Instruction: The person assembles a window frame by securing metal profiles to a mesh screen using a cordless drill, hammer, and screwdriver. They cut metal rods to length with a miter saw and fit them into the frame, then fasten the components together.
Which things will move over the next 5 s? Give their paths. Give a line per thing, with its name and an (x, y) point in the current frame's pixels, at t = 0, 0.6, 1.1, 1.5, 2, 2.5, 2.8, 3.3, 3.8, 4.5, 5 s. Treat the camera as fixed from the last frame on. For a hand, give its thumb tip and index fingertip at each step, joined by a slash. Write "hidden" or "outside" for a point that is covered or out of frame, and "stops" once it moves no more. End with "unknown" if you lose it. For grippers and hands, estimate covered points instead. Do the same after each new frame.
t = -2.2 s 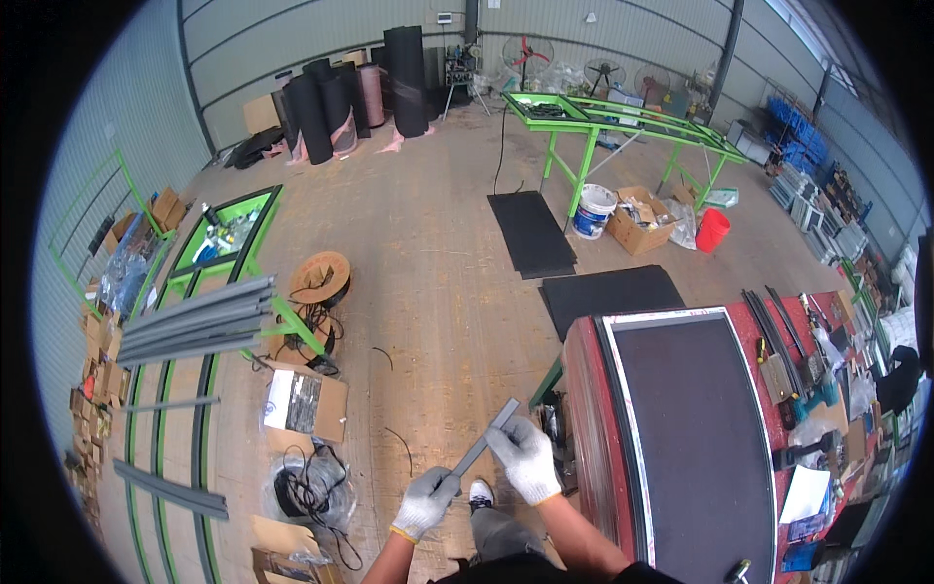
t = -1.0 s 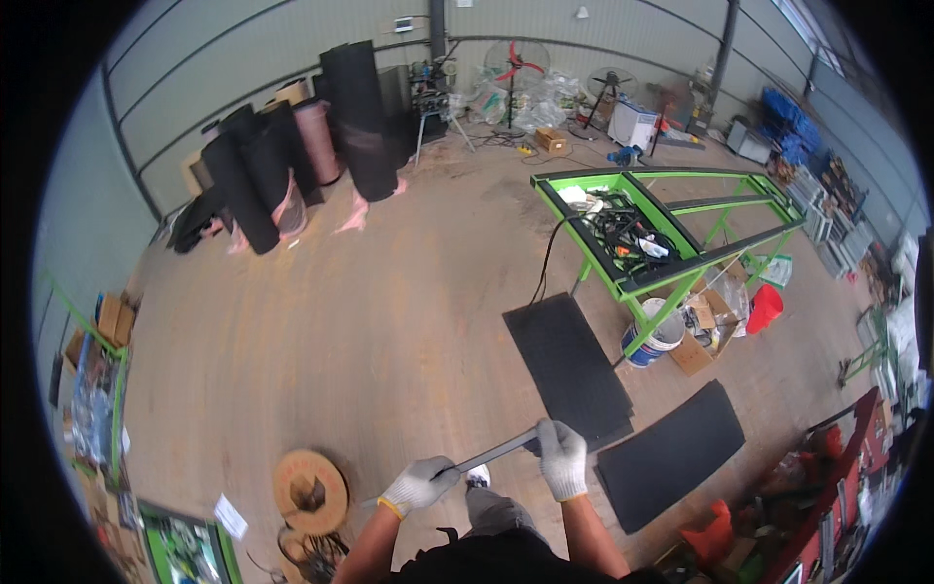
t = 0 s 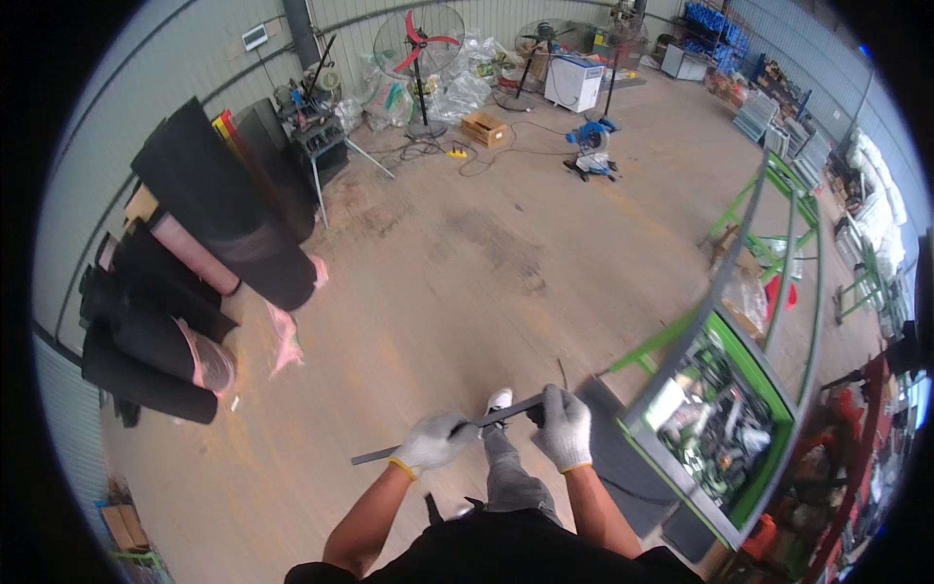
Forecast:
gray metal strip: (460, 429) (414, 265) (462, 188) (491, 183) (524, 162) (500, 146) (489, 153) (564, 163) (405, 228) (336, 311) (315, 387)
blue miter saw: (591, 150) (591, 150) (591, 150) (591, 150) (587, 145) (585, 146) (581, 124) (559, 102) (532, 139) (472, 240) (404, 347)
yellow power strip: (457, 153) (457, 153) (457, 153) (457, 153) (457, 153) (457, 153) (457, 153) (457, 153) (457, 153) (421, 139) (380, 178)
left hand: (471, 431)/(462, 431) (424, 256)/(414, 276) (470, 186)/(459, 197) (498, 182)/(488, 188) (531, 160)/(525, 162) (507, 146)/(500, 149) (494, 151)/(486, 159) (558, 165)/(567, 168) (420, 228)/(415, 232) (352, 309)/(341, 315) (328, 385)/(318, 389)
right hand: (547, 387)/(536, 404) (535, 230)/(538, 241) (583, 202)/(587, 212) (601, 177)/(607, 179) (603, 149)/(608, 155) (586, 152)/(590, 156) (594, 138)/(593, 141) (602, 121)/(596, 125) (587, 163)/(585, 170) (523, 284)/(525, 282) (460, 391)/(462, 379)

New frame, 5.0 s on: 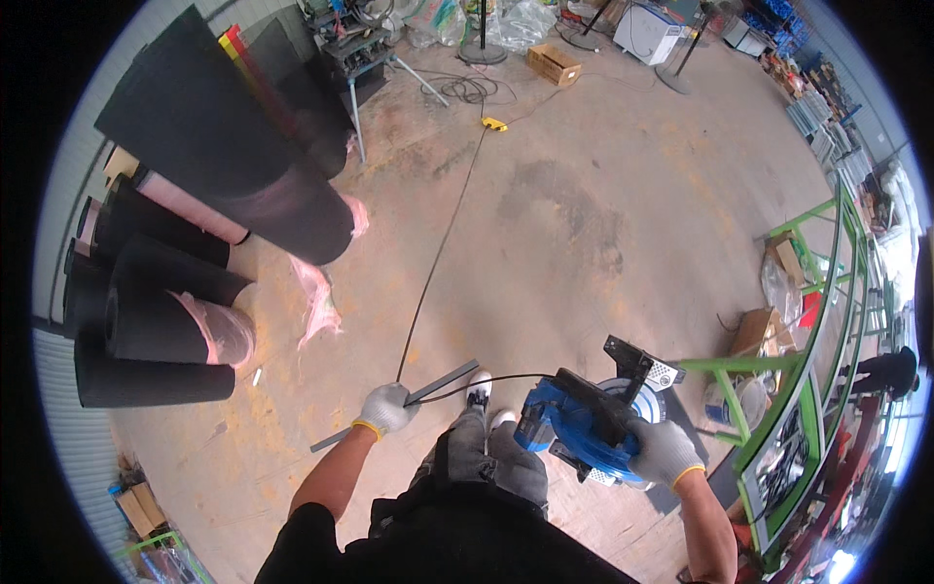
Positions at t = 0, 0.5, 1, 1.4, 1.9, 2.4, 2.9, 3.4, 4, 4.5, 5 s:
gray metal strip: (398, 404) (395, 525) (383, 545) (428, 493) (466, 482) (479, 481) (454, 541) outside (536, 570) (544, 530) (545, 529)
blue miter saw: (595, 419) (544, 529) (546, 569) (566, 569) (575, 564) (582, 528) (585, 517) (583, 516) (589, 523) (594, 517) (596, 508)
yellow power strip: (493, 124) (485, 230) (482, 311) (503, 335) (464, 202) stops
left hand: (418, 403)/(401, 405) (404, 531)/(391, 532) (389, 552)/(376, 552) (429, 504)/(417, 499) (467, 490)/(461, 483) (487, 486)/(479, 478) (460, 541)/(449, 546) outside (549, 562)/(542, 562) (555, 528)/(541, 525) (560, 525)/(546, 522)
right hand: (638, 454)/(630, 432) (567, 556)/(565, 536) outside/(551, 579) outside/(552, 579) (566, 580)/(567, 572) (583, 552)/(584, 542) (608, 539)/(610, 529) (607, 533)/(613, 522) (620, 516)/(624, 506) (640, 526)/(637, 518) (642, 521)/(640, 510)

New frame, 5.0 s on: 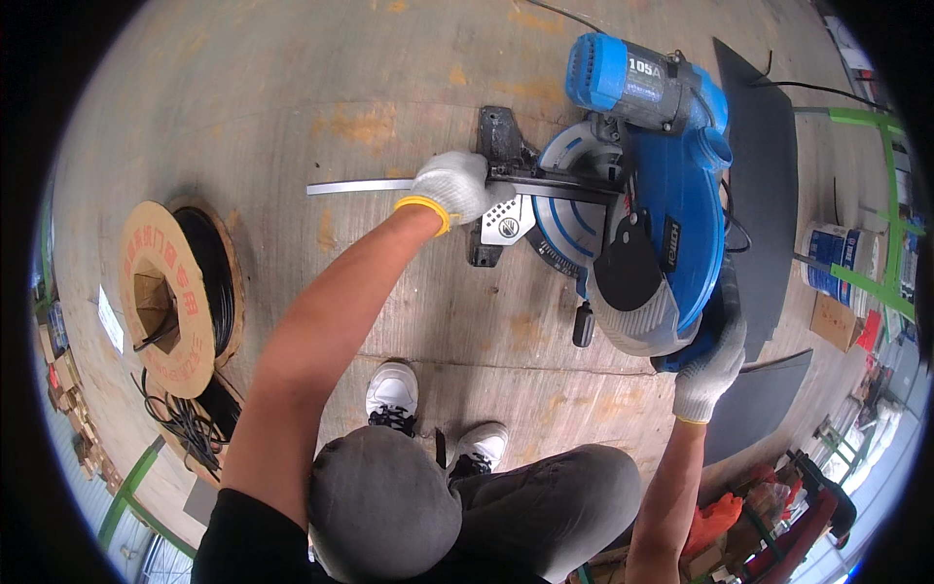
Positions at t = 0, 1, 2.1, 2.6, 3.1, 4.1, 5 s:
gray metal strip: (461, 185) (459, 183) (417, 285) outside hidden outside outside
blue miter saw: (630, 204) (636, 196) (661, 170) (645, 213) stops
left hand: (508, 191)/(474, 178) (506, 188)/(472, 186) (436, 284)/(388, 306) outside unknown
right hand: (726, 322)/(721, 295) (728, 311)/(728, 292) (799, 185)/(769, 191) unknown

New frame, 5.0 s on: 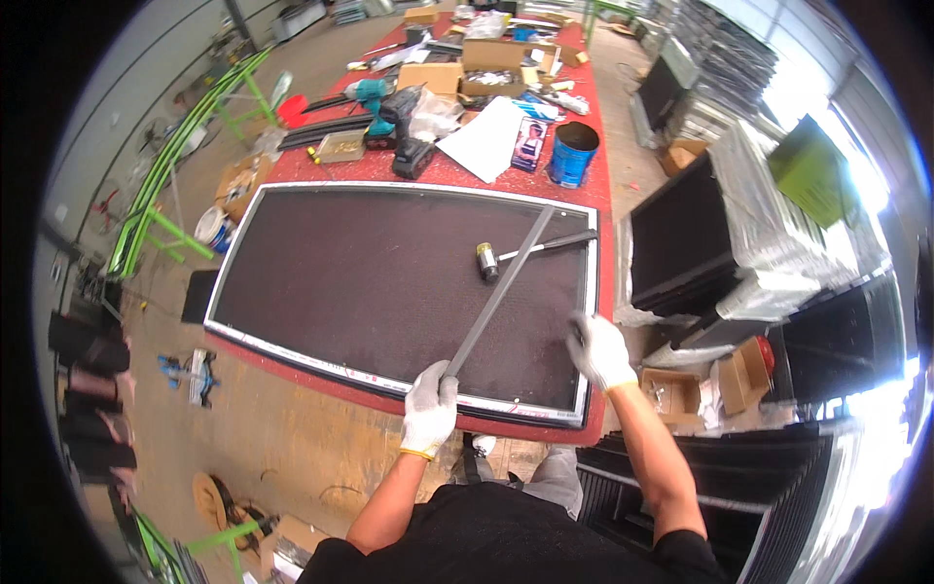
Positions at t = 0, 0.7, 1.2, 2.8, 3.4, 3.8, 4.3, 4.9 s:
gray metal strip: (489, 311) (523, 337) (563, 305) (555, 316) (560, 312) (557, 310) (513, 325) (348, 438)
mallet with black grip: (528, 251) (568, 249) (680, 255) (532, 249) stops
left hand: (449, 379)/(443, 364) (515, 424)/(502, 413) (557, 356)/(547, 351) (563, 403)/(532, 384) (568, 406)/(548, 394) (570, 403)/(558, 391) (528, 395)/(504, 405) (347, 436)/(358, 426)
right hand: (572, 335)/(571, 321) (563, 261)/(566, 261) (671, 256)/(668, 266) (534, 282)/(520, 282) (557, 332)/(550, 332) (556, 334)/(547, 332) (520, 330)/(513, 326) (380, 439)/(357, 421)

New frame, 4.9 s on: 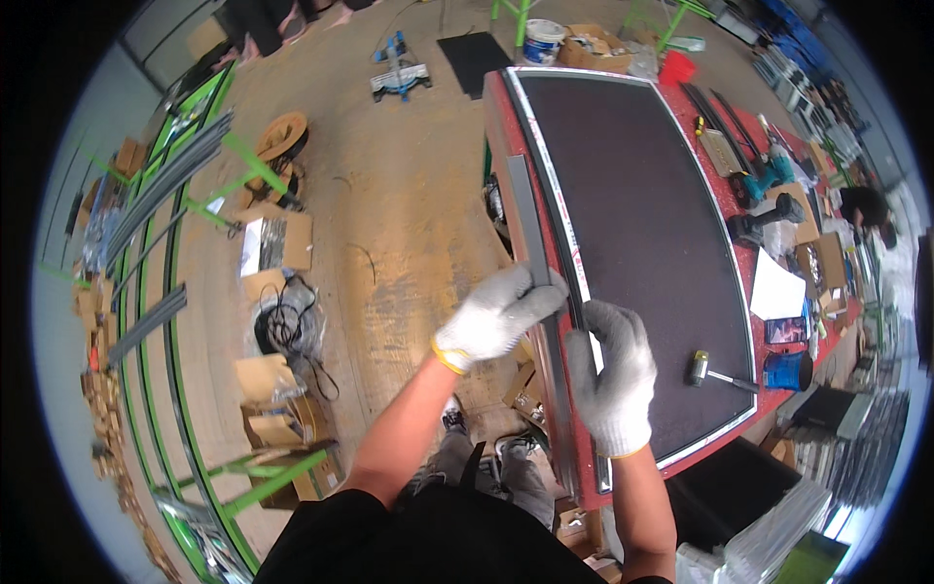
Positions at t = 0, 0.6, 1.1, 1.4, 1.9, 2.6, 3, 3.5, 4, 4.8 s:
gray metal strip: (543, 292) (409, 221) (380, 126) (365, 99) (341, 80) (365, 103) stops
left hand: (554, 293)/(557, 297) (422, 229)/(421, 236) (381, 129)/(377, 145) (372, 94)/(360, 112) (350, 73)/(337, 87) (375, 98)/(366, 108) (381, 95)/(373, 104) stops
right hand: (576, 334)/(592, 305) (450, 136)/(455, 140) (443, 78)/(441, 85) (429, 62)/(425, 69) (412, 48)/(413, 54) (412, 34)/(421, 41) (425, 63)/(427, 70) (423, 61)/(425, 64) (423, 62)/(428, 64) (423, 69)/(426, 76)

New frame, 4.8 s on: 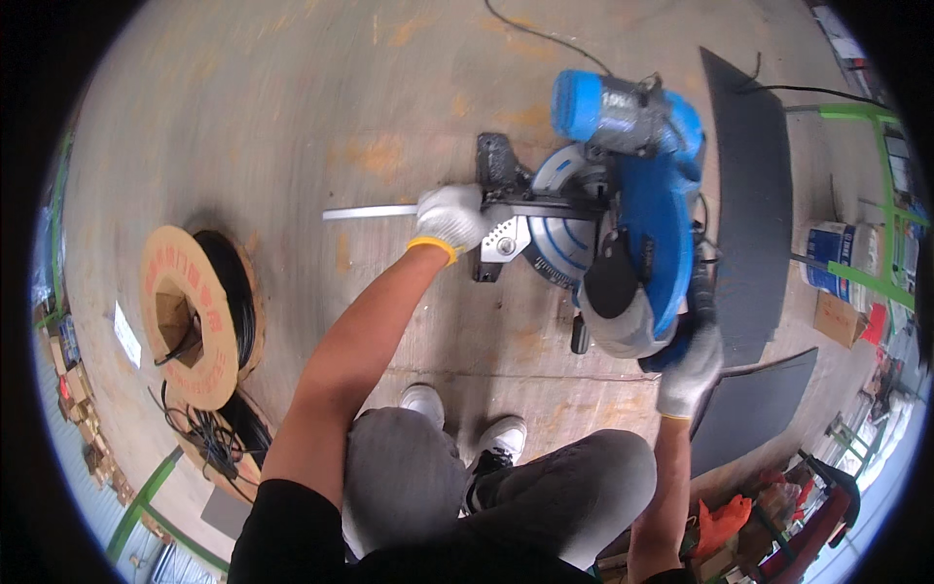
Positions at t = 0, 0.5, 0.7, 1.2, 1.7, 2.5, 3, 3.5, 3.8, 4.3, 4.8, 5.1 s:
gray metal strip: (461, 210) (395, 286) (375, 366) outside hidden outside outside outside stops
blue miter saw: (610, 216) (609, 182) (607, 195) stops
left hand: (507, 211)/(471, 209) (413, 279)/(382, 283) (371, 377)/(337, 384) outside unknown
right hand: (702, 323)/(683, 320) (754, 162)/(725, 183) (709, 279)/(721, 254) unknown

